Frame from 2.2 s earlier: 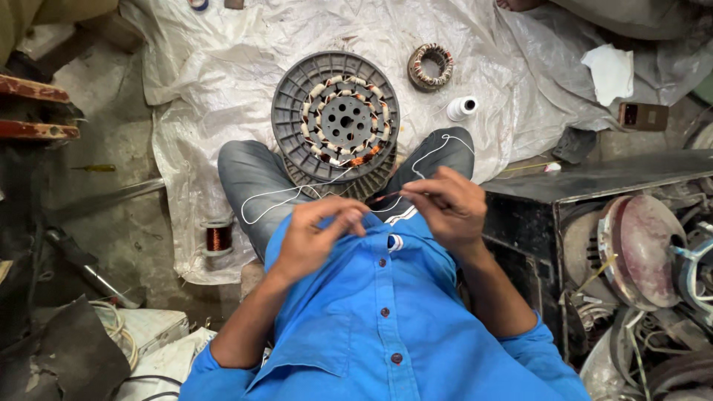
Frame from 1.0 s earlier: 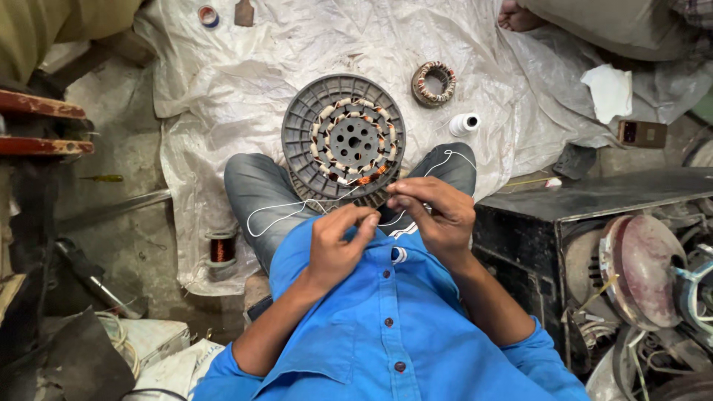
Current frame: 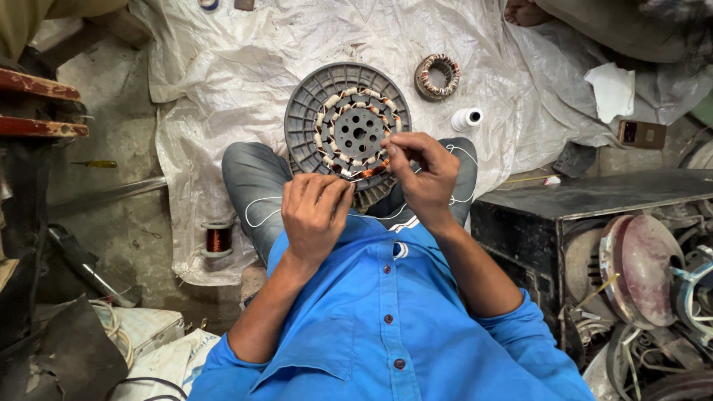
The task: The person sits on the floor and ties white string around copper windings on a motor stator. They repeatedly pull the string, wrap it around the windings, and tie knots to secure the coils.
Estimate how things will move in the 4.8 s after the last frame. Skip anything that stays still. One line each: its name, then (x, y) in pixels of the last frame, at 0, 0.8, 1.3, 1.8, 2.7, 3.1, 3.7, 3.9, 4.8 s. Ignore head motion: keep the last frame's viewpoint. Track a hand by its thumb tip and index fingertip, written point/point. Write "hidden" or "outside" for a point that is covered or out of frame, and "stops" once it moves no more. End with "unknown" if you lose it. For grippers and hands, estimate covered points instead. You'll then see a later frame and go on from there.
white string: (356, 180) (358, 175) (370, 170) (357, 209) (366, 212) (353, 200) (380, 212) (378, 210) (356, 182)
left hand: (351, 187)/(345, 183) (354, 188)/(355, 176) (369, 185)/(376, 176) (379, 229)/(380, 205) (384, 267)/(396, 255) (362, 213)/(378, 183) (411, 275)/(434, 240) (408, 276)/(431, 246) (270, 279)/(299, 273)
right hand: (391, 145)/(392, 138) (380, 141)/(384, 134) (380, 137)/(382, 127) (350, 268)/(349, 248) (383, 192)/(376, 187) (398, 225)/(393, 218) (426, 184)/(414, 178) (403, 200)/(393, 196) (571, 159)/(582, 153)

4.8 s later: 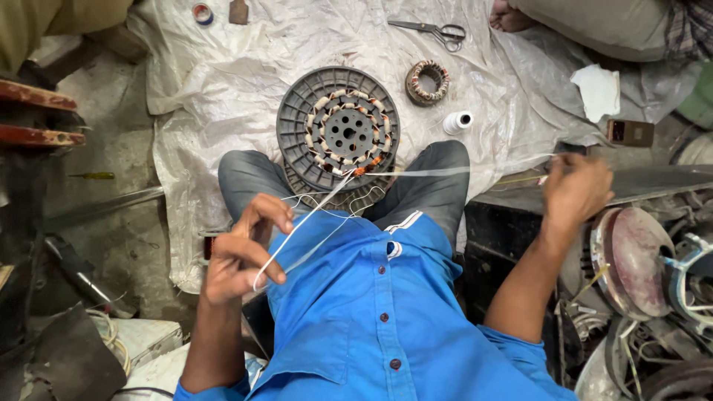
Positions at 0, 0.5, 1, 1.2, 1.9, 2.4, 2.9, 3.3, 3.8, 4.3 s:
white string: (340, 187) (330, 194) (320, 199) (326, 189) (339, 183) (331, 191) (330, 190) (343, 180) (336, 182) (355, 160)
left hand: (251, 286)/(282, 279) (228, 263)/(288, 264) (269, 273)/(305, 265) (264, 272)/(297, 265) (271, 254)/(298, 250) (275, 256)/(301, 252) (269, 258)/(295, 253) (272, 241)/(296, 233) (315, 204)/(330, 198) (333, 177)/(326, 162)
right hand: (554, 156)/(565, 150) (412, 185)/(408, 185) (391, 198)/(404, 172) (459, 158)/(446, 159) (528, 136)/(523, 144) (416, 185)/(413, 181) (389, 190)/(401, 156) (497, 145)/(493, 143) (357, 196)/(346, 182) (358, 203)/(362, 197)

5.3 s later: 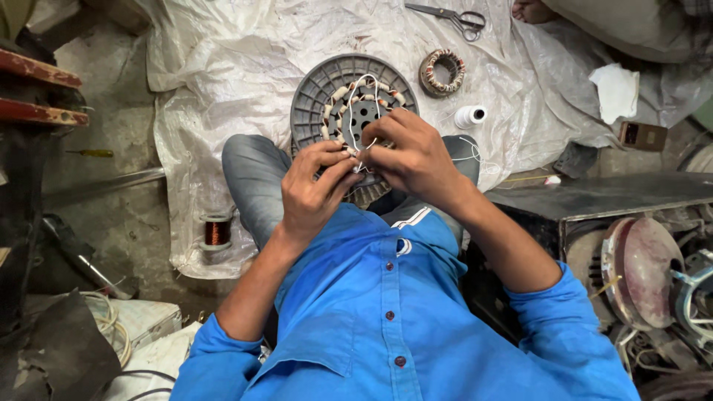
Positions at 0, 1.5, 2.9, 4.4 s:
white string: (354, 136) (369, 143) (361, 211) (369, 206)
right hand: (369, 163)/(371, 154) (372, 185)/(377, 177) (366, 266)/(368, 258) (369, 265)/(370, 262)

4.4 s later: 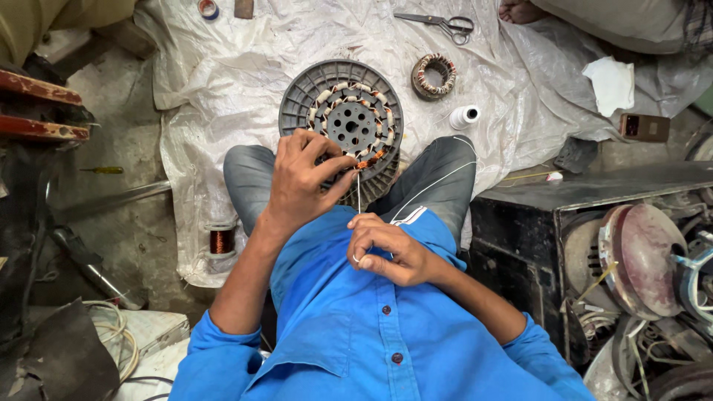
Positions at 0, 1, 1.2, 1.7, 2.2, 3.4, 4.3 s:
white string: (360, 206) (388, 234) (394, 227) (403, 207) (410, 203) (350, 190) (355, 218)
left hand: (353, 175)/(352, 162) (372, 231)/(372, 216) (377, 228)/(378, 216) (359, 231)/(359, 219) (374, 257)/(370, 234) (321, 228)/(310, 195) (322, 228)/(334, 221)
right hand: (361, 265)/(363, 262) (400, 243)/(400, 241) (420, 224)/(415, 226) (486, 182)/(484, 174) (386, 240)/(386, 233) (390, 224)/(391, 217) (393, 218)/(396, 211)

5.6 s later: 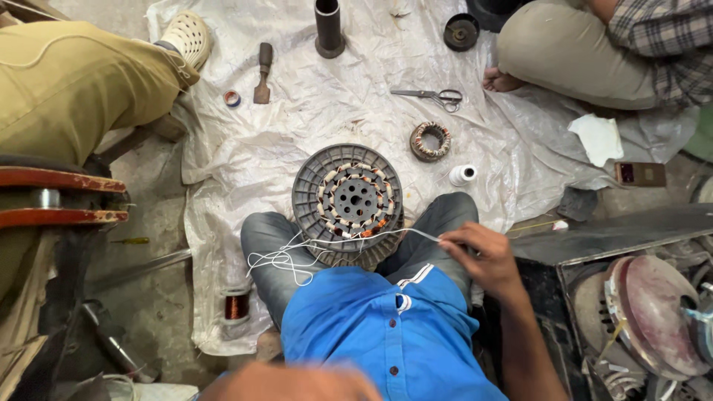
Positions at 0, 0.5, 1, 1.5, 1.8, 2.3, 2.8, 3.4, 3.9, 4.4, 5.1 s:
white string: (312, 245) (314, 246) (310, 241) (309, 246) (308, 249) (315, 256) (306, 256) (298, 254) (290, 254) (285, 253) (277, 256)
left hand: (314, 326)/(307, 295) (344, 354)/(344, 316) (363, 399)/(373, 354) outside/(394, 389) (384, 335)/(381, 285) (336, 301)/(335, 298) (397, 307)/(392, 300) (373, 275)/(368, 267) (357, 254)/(354, 250) (360, 244)/(348, 240) (347, 243)/(346, 228)
right hand: (444, 244)/(445, 236) (422, 254)/(424, 247) (409, 259)/(410, 252) (398, 268)/(398, 260) (383, 313)/(386, 301) (402, 255)/(402, 245) (430, 219)/(427, 209) (380, 265)/(376, 258) (378, 256)/(378, 250) (392, 245)/(389, 240) (389, 242)/(386, 234)

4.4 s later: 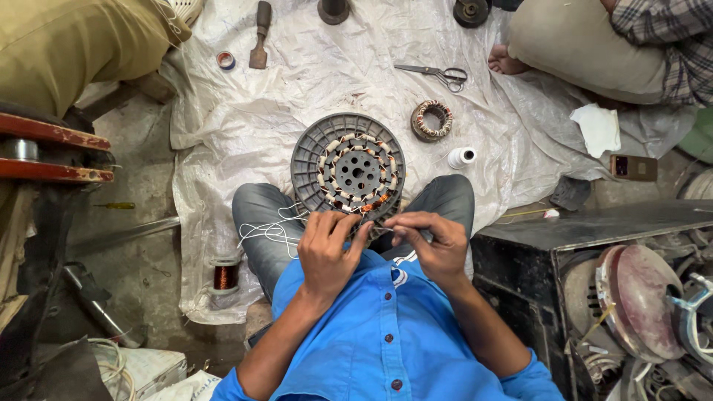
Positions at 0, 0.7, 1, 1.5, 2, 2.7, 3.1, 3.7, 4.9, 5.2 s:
white string: (290, 228) (282, 231) (281, 231) (280, 230) (278, 231) (278, 233) (279, 234) (322, 234) (342, 230) (357, 234)
left hand: (367, 224)/(356, 219) (353, 222)/(354, 207) (358, 225)/(343, 213) (361, 224)/(346, 214) (361, 225)/(346, 214) (364, 220)/(362, 209) (368, 223)/(363, 216) (393, 272)/(396, 273) (387, 254)/(391, 258) (404, 304)/(408, 303)
right hand: (400, 227)/(398, 222) (397, 223)/(395, 215) (385, 199)/(384, 192) (381, 192)/(381, 185) (380, 186)/(379, 179) (366, 194)/(366, 183) (368, 205)/(368, 187) (408, 241)/(404, 228) (399, 259)/(394, 261) (384, 235)/(375, 228)

